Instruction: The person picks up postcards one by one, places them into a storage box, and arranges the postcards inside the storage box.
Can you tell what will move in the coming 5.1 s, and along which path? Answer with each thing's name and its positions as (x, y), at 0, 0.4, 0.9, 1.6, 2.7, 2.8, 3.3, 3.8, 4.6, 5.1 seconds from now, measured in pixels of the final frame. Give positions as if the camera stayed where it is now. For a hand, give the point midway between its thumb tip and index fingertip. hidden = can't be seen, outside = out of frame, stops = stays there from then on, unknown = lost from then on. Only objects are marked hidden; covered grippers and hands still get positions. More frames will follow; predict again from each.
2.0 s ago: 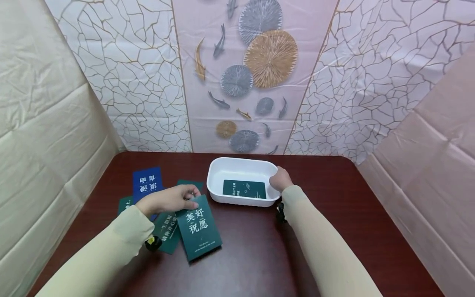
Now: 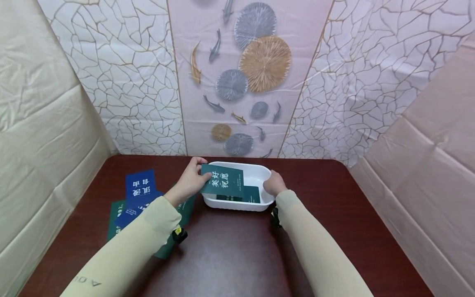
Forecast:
green postcard with four large characters: (222, 181) (228, 179) (235, 184) (238, 190) (240, 194) stops
left hand: (215, 167) (226, 166) (231, 173) (235, 184) (236, 191) (237, 191) (237, 191) (236, 179) (190, 185) (182, 196)

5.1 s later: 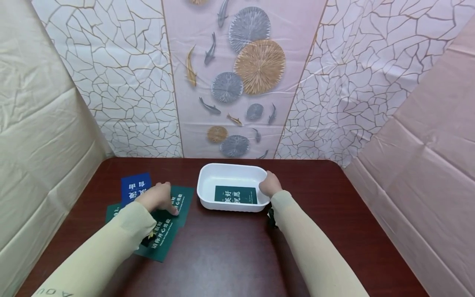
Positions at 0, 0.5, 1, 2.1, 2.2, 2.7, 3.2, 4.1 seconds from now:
blue postcard with four large characters: (136, 188) (136, 188) (140, 188) (142, 188) (143, 188) (150, 186) (157, 183) (174, 165)
left hand: (178, 198) (158, 194) (139, 192) (139, 193) (140, 194) (144, 191) (149, 180) (165, 162)

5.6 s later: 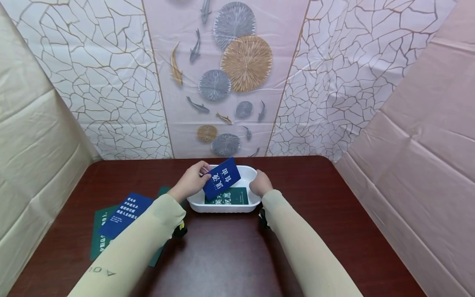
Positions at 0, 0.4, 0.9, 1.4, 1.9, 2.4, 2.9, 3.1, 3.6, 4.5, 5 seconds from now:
blue postcard with four large characters: (220, 179) (221, 184) (225, 187) (226, 190) (226, 192) (227, 194) stops
left hand: (216, 172) (217, 176) (218, 180) (219, 183) (221, 185) (221, 187) (223, 189) (223, 190) (223, 192) (220, 186) (191, 180)

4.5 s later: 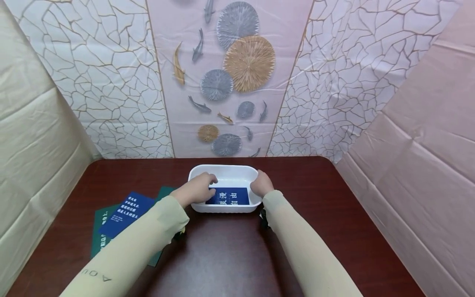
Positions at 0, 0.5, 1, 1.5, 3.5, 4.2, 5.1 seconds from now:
blue postcard with lines of small text: (126, 215) (126, 215) (126, 215) (133, 219) (134, 214) (132, 210) (149, 186)
left hand: (221, 186) (192, 180) (153, 194) (137, 208) (132, 210) (132, 197) (145, 173)

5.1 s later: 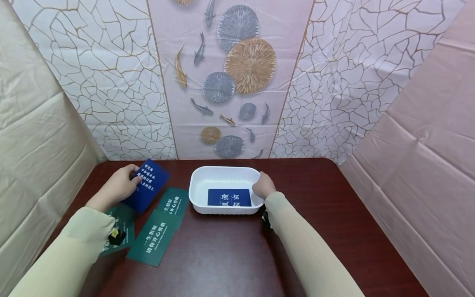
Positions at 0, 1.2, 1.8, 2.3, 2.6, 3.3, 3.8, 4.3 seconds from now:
blue postcard with lines of small text: (145, 186) (186, 166) (202, 164) (212, 170) (217, 175) (220, 183) (217, 187) (217, 190)
left hand: (149, 174) (185, 159) (201, 157) (214, 163) (220, 167) (225, 174) (224, 177) (220, 180)

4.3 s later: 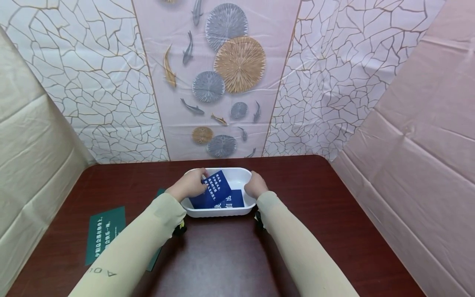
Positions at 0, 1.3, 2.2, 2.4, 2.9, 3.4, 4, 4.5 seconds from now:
blue postcard with lines of small text: (210, 191) (220, 195) (223, 198) stops
left hand: (213, 181) (223, 187) (224, 191) (224, 192) (225, 194) (221, 196) (217, 182) (183, 178)

